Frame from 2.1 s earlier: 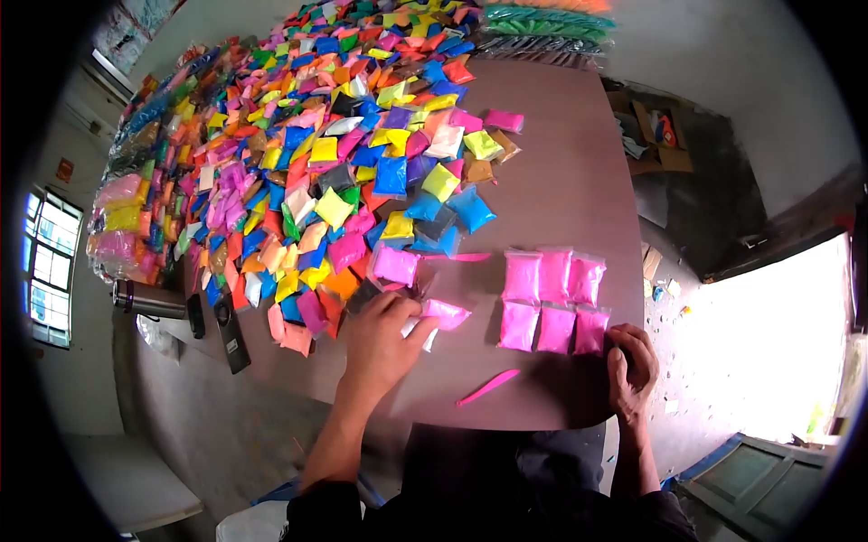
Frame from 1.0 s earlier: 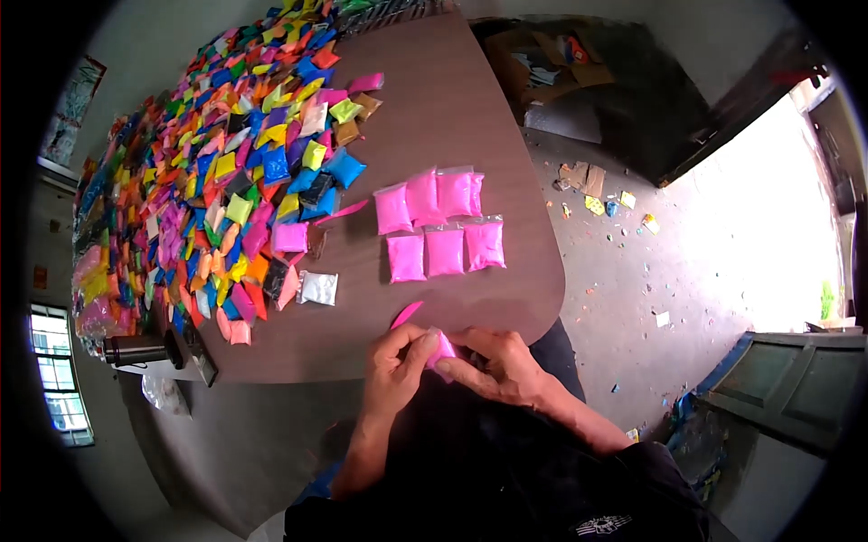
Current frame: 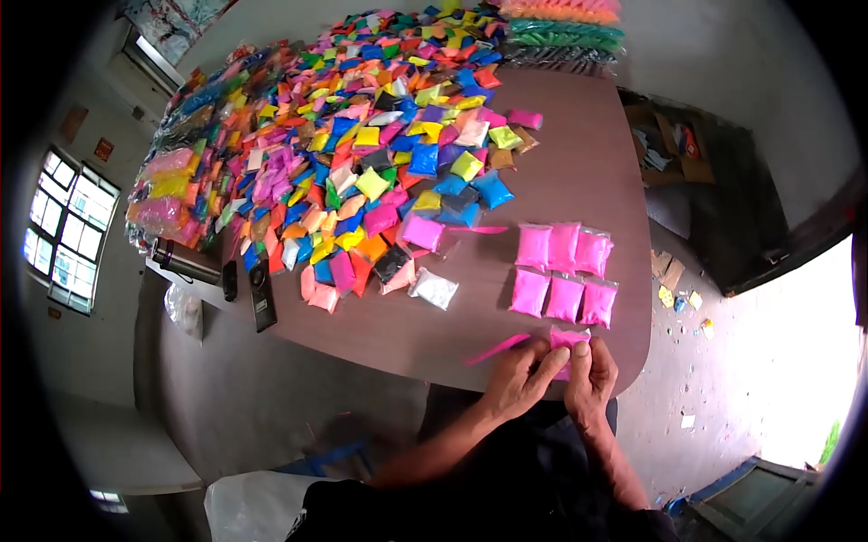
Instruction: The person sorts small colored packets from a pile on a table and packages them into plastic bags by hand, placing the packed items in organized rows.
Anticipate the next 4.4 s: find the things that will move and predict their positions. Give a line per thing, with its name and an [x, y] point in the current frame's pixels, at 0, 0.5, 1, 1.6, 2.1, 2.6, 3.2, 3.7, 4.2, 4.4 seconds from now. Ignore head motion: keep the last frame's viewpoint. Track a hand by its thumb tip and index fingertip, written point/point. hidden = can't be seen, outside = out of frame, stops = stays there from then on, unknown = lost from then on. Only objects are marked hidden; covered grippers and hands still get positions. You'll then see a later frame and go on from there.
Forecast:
bright pink packet: [567, 350] [572, 344] [566, 344] [564, 344] [559, 351] [556, 362] [554, 359] [555, 352] [547, 342] [549, 331]
left hand: [561, 353]/[560, 354] [569, 363]/[560, 359] [536, 324]/[553, 356] [551, 350]/[536, 366] [553, 350]/[548, 352] [550, 345]/[551, 350] [551, 348]/[552, 344] [557, 351]/[550, 345] [554, 347]/[549, 343] [549, 340]/[546, 329]
right hand: [578, 344]/[575, 361] [580, 340]/[569, 341] [590, 326]/[577, 326] [581, 336]/[574, 336] [567, 344]/[564, 339] [562, 355]/[562, 353] [569, 346]/[565, 347] [575, 340]/[570, 342] [570, 342]/[565, 340] [570, 344]/[562, 341]

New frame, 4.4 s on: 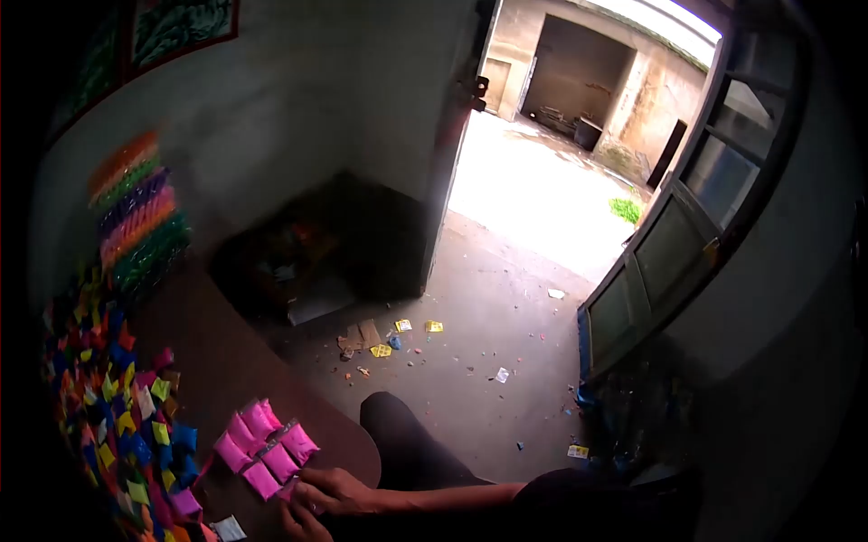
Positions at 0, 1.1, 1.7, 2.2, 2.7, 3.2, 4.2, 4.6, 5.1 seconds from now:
bright pink packet: [289, 491] hidden hidden hidden [309, 502] [304, 499] [305, 494] stops
left hand: [295, 495]/[293, 488] [306, 498]/[300, 494] [294, 496]/[290, 486] [295, 501]/[300, 501] [292, 499]/[299, 502] [295, 498]/[300, 502] [312, 495]/[308, 493] stops

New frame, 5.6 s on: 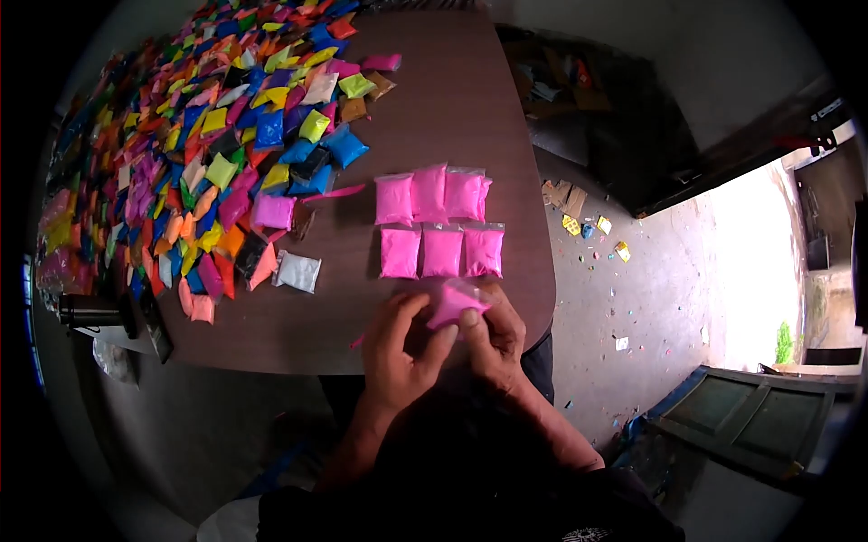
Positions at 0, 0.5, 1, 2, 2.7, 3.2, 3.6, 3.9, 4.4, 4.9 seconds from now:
bright pink packet: [456, 305] [445, 315] [436, 324] [437, 328] [440, 308] [445, 311] [440, 312] [434, 315] [435, 320] [440, 337]
left hand: [446, 325]/[429, 302] [438, 314]/[435, 312] [431, 315]/[426, 312] [437, 322]/[431, 325] [435, 331]/[429, 328] [441, 331]/[429, 330] [439, 334]/[429, 327] [420, 326]/[419, 323] [426, 319]/[422, 314] [426, 317]/[423, 313]
right hand: [463, 312]/[457, 291] [452, 315]/[450, 303] [447, 314]/[445, 300] [451, 320]/[445, 307] [454, 314]/[449, 296] [452, 319]/[447, 298] [450, 310]/[441, 297] [444, 316]/[438, 303] [445, 317]/[441, 307] [445, 324]/[441, 313]

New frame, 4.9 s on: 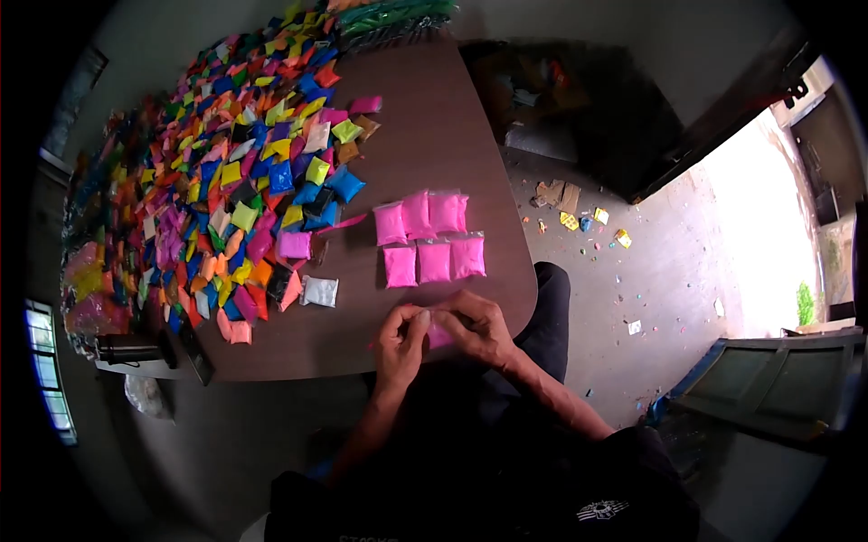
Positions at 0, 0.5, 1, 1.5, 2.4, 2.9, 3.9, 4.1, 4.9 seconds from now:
bright pink packet: [438, 329] [437, 316] [436, 313] [440, 310] [441, 318] [441, 328] [450, 317] [446, 323] [452, 324]
pink plastic modeling tool: hidden hidden [392, 321] [392, 321] [392, 321] [396, 319] [402, 315] [406, 315] [419, 315]
left hand: [424, 314]/[423, 312] [430, 317]/[428, 322] [438, 324]/[435, 321] [445, 326]/[440, 320] [436, 320]/[435, 321] [430, 316]/[431, 320] [397, 322]/[395, 317] [430, 320]/[430, 316] [441, 306]/[438, 306]
right hand: [440, 318]/[436, 310] [446, 314]/[442, 303] [446, 312]/[443, 307] [449, 305]/[446, 299] [446, 313]/[444, 304] [443, 316]/[441, 307] [464, 332]/[472, 304] [457, 347]/[457, 322] [465, 349]/[457, 327]

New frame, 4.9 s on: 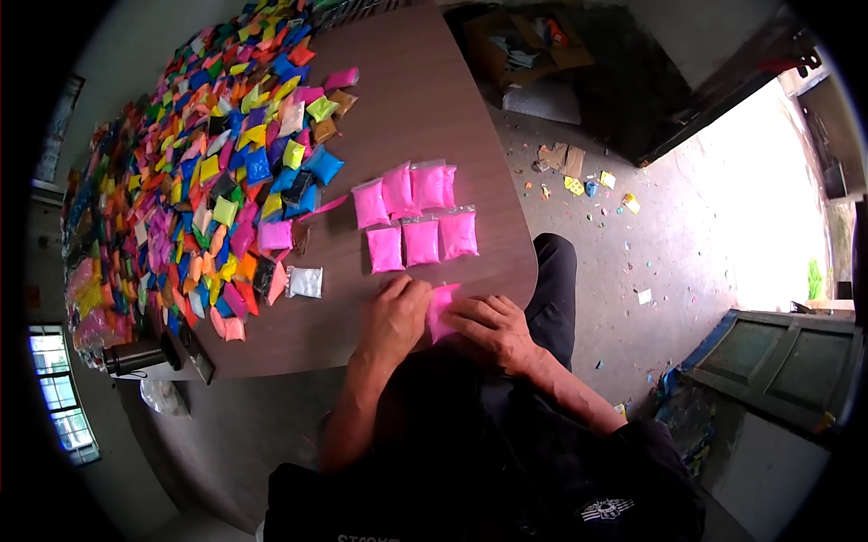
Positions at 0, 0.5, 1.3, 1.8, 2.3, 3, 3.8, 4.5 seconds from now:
bright pink packet: [442, 312] [435, 315] [429, 312] [440, 308] [445, 303] [435, 315] [390, 268] [381, 249]
pink plastic modeling tool: [406, 303] [415, 303] hidden hidden hidden [407, 304] [361, 287] [364, 297]
left hand: [430, 292]/[427, 291] [407, 307]/[404, 307] [416, 323]/[411, 317] [428, 309]/[424, 309] [430, 301]/[426, 307] [402, 315]/[398, 316] [350, 299]/[345, 298] [352, 310]/[349, 311]
right hand: [458, 337]/[447, 316] [457, 339]/[447, 320] [460, 351]/[453, 326] [453, 353]/[449, 333] [452, 351]/[455, 341] [456, 340]/[445, 320] [402, 295]/[392, 275] [393, 284]/[386, 264]

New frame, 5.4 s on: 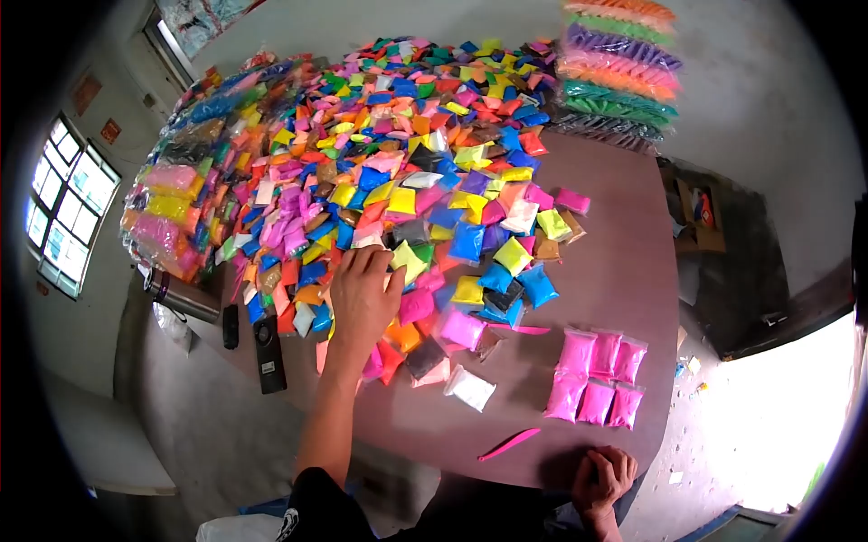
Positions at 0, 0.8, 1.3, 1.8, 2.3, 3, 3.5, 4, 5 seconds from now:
light pink packet: hidden hidden hidden hidden [413, 186] [415, 180] [453, 297] [574, 456] [564, 470]
left hand: [406, 272]/[395, 263] [399, 243]/[391, 236] [376, 232]/[373, 225] [409, 217]/[412, 195] [356, 199]/[352, 176] [432, 197]/[428, 197] [429, 307]/[434, 321] [547, 467]/[555, 461] [564, 469]/[563, 469]
right hand: [593, 459]/[595, 455] [594, 459]/[593, 453] [595, 458]/[595, 453] [596, 458]/[597, 451] [595, 460]/[597, 454] [597, 461]/[598, 455] [594, 462]/[599, 456] [593, 469]/[583, 461] [577, 471]/[576, 456]

